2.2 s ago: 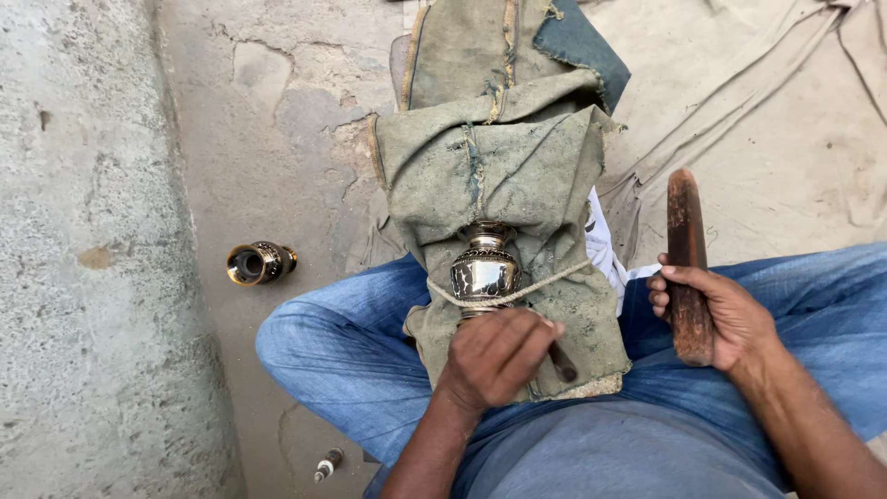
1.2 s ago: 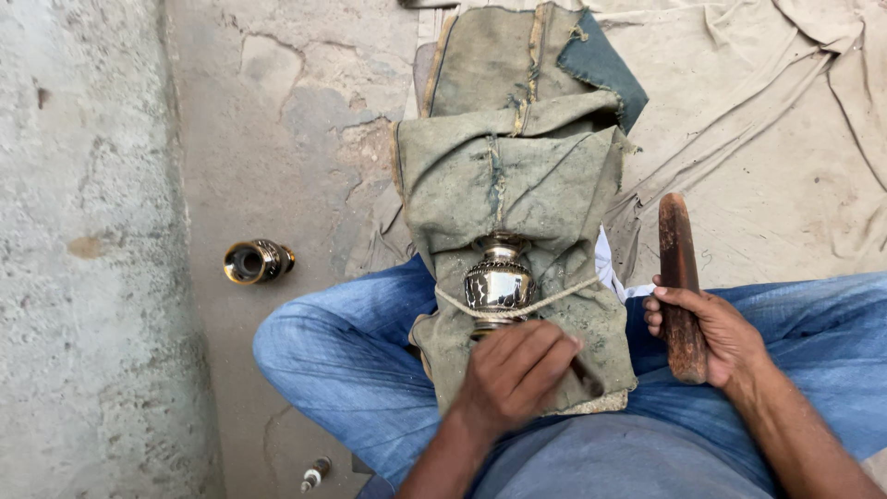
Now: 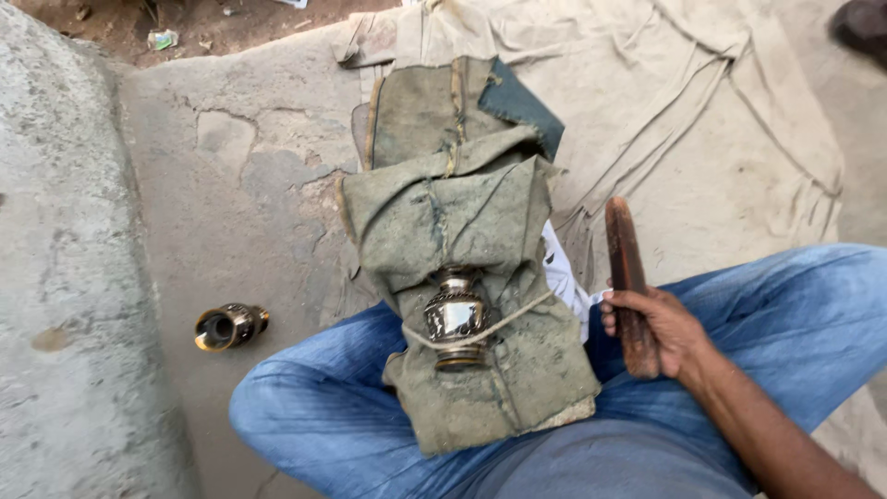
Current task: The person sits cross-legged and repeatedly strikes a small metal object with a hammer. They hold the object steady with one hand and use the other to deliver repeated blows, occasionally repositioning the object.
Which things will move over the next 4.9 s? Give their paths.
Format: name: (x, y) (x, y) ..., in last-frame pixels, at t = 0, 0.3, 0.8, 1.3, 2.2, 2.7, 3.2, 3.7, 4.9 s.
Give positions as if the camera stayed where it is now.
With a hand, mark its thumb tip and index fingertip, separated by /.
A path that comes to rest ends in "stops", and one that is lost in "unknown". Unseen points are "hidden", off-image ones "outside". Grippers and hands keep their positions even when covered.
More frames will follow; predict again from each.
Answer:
wooden mallet stick: (631, 287) (628, 287) (630, 282) (680, 220) (594, 203) (601, 200) (651, 154) (558, 196) (568, 154)
dark metal chisel: (432, 443) (401, 462) (419, 277) (458, 262) (461, 259) (460, 257) (446, 270) stops
left hand: (438, 393)/(433, 371) (409, 388)/(400, 363) (435, 292)/(431, 271) (464, 291)/(452, 248) (469, 287)/(453, 244) (467, 290)/(454, 249) (465, 299)/(446, 263) stops
right hand: (610, 295)/(607, 294) (611, 291)/(606, 289) (613, 295)/(610, 286) (626, 295)/(639, 248) (663, 224)/(617, 186) (659, 207)/(635, 171) (645, 222)/(636, 186) (639, 199)/(600, 172) (638, 211)/(598, 179)

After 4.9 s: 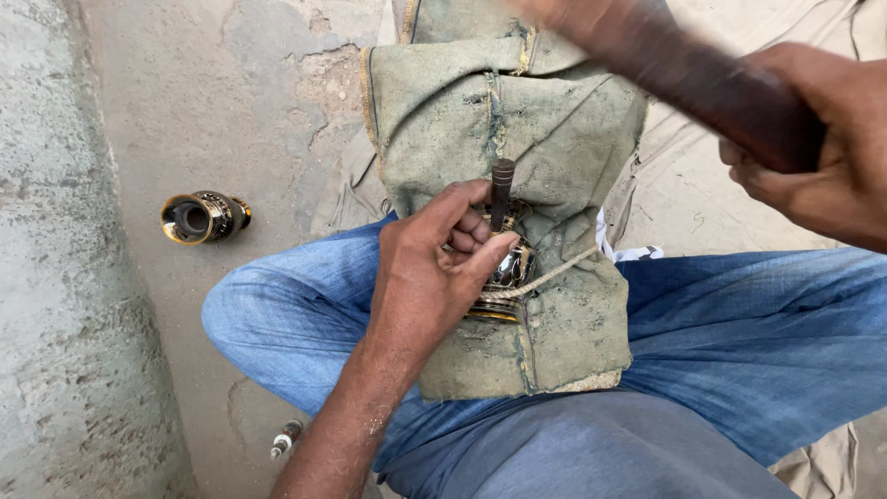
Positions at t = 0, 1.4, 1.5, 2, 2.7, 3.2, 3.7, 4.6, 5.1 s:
wooden mallet stick: (679, 72) (644, 138) (658, 68) (627, 119) (565, 117) (609, 78) (736, 138) (743, 201) (720, 194)
dark metal chisel: (500, 201) (495, 203) (492, 200) (489, 197) (497, 203) (498, 204) (388, 260) (528, 241) (533, 238)
left hand: (510, 242)/(491, 186) (509, 241)/(487, 183) (505, 242)/(486, 183) (503, 240)/(485, 187) (507, 242)/(489, 185) (505, 246)/(488, 183) (436, 276)/(393, 234) (532, 271)/(524, 224) (531, 271)/(528, 215)
right hand: (748, 168)/(710, 115) (757, 169)/(705, 118) (726, 151)/(701, 90) (747, 155)/(711, 105) (681, 156)/(651, 94) (649, 147)/(639, 73) (669, 264)/(682, 207) (692, 309)/(720, 265) (712, 275)/(715, 192)

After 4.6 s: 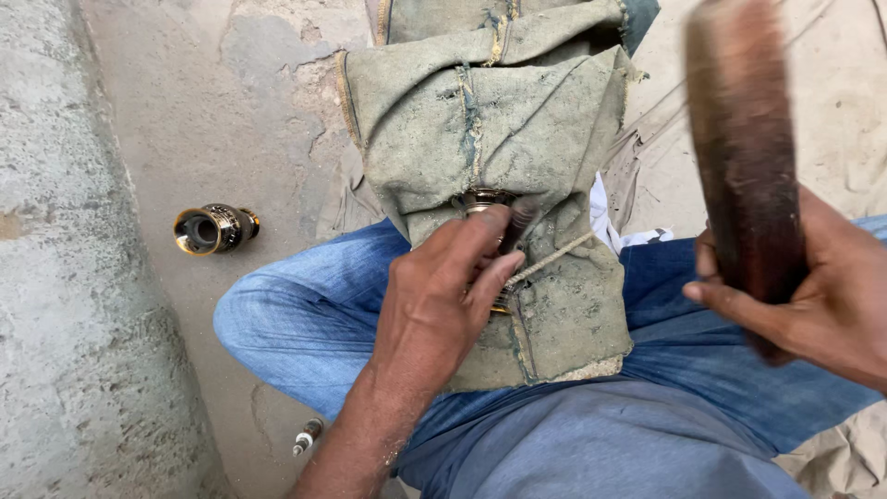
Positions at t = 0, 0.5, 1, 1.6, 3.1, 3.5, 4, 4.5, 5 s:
wooden mallet stick: (748, 173) (722, 167) (697, 216) (733, 224) (618, 230) (610, 231) (596, 235) (589, 234) (675, 194)
dark metal chisel: (514, 231) (518, 229) (521, 231) (527, 236) hidden (452, 316) (437, 287) (395, 260) (441, 216)
left hand: (520, 262)/(508, 214) (519, 262)/(510, 206) (521, 269)/(517, 211) (521, 272)/(530, 205) (535, 308)/(506, 211) (470, 316)/(464, 277) (483, 315)/(460, 214) (420, 271)/(418, 238) (463, 241)/(460, 212)
right hand: (701, 291)/(728, 242) (719, 254)/(718, 166) (726, 267)/(736, 151) (738, 286)/(749, 218) (584, 301)/(591, 226) (581, 296)/(587, 242) (580, 307)/(574, 219) (588, 291)/(569, 228) (640, 246)/(636, 190)

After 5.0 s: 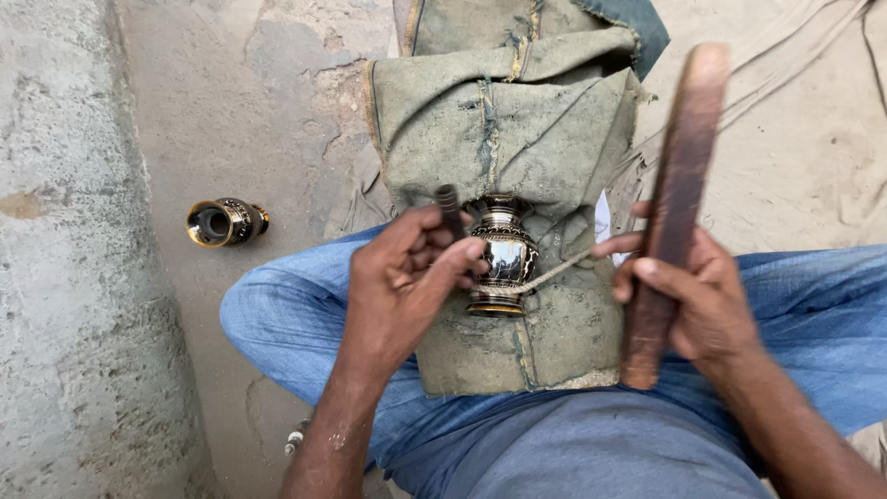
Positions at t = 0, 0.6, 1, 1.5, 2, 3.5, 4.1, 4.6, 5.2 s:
wooden mallet stick: (674, 215) (819, 220) (699, 250) (763, 249) (727, 279) (789, 119) (665, 120) (741, 109) (656, 127)
dark metal chisel: (453, 222) (559, 242) (559, 236) (565, 241) (565, 247) (518, 198) (518, 193) (525, 193) (527, 195)
left hand: (473, 246)/(471, 219) (543, 277)/(553, 222) (548, 274)/(564, 219) (545, 278)/(566, 221) (549, 282)/(575, 227) (526, 232)/(511, 173) (527, 232)/(512, 174) (531, 230)/(519, 171) (527, 236)/(517, 178)
right hand: (638, 262)/(636, 210) (724, 296)/(751, 242) (709, 347)/(724, 291) (708, 333)/(741, 304) (706, 357)/(736, 325) (735, 217)/(737, 184) (766, 186)/(727, 142) (739, 170)/(739, 129) (746, 200)/(726, 145)

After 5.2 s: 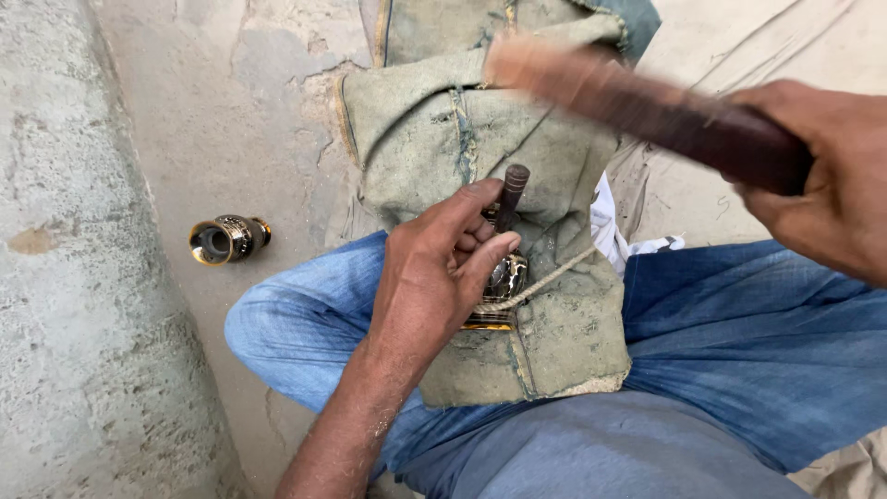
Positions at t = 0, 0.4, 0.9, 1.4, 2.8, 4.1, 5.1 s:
wooden mallet stick: (651, 114) (624, 154) (596, 132) (595, 94) (565, 109) (690, 161) (686, 154)
left hand: (512, 245)/(497, 187) (514, 246)/(498, 186) (512, 242)/(496, 183) (509, 247)/(494, 191) (512, 249)/(497, 196) (511, 255)/(503, 193) (518, 236)/(518, 176)
right hand: (753, 187)/(730, 129) (747, 200)/(707, 156) (728, 194)/(690, 140) (672, 169)/(658, 114) (679, 172)/(658, 123) (775, 209)/(764, 163) (756, 213)/(711, 144)

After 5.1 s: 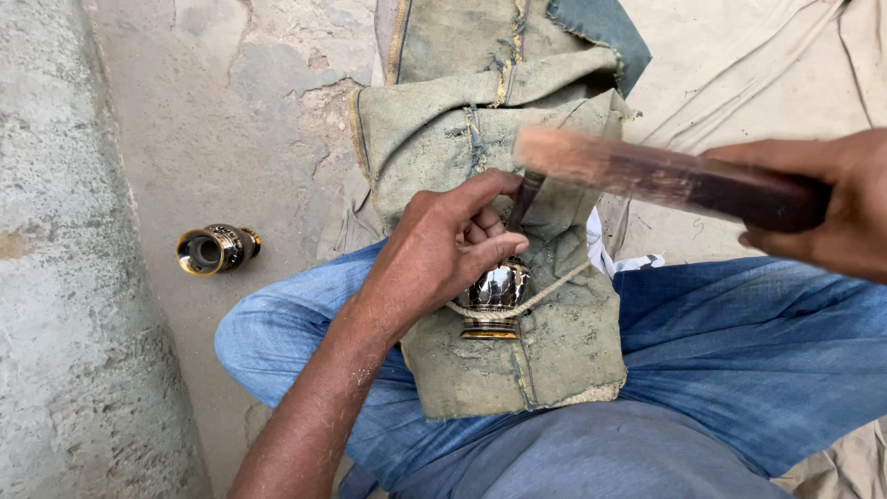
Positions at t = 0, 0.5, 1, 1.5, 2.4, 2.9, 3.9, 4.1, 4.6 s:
wooden mallet stick: (674, 177) (754, 97) (718, 153) (691, 190) (776, 121) (710, 200) (694, 143) (700, 135) (690, 154)
right hand: (737, 233)/(697, 168) (730, 221)/(739, 150) (743, 232)/(740, 152) (749, 249)/(722, 184) (752, 251)/(774, 218) (747, 250)/(775, 235) (756, 220)/(739, 138) (753, 213)/(745, 126) (748, 223)/(728, 147)

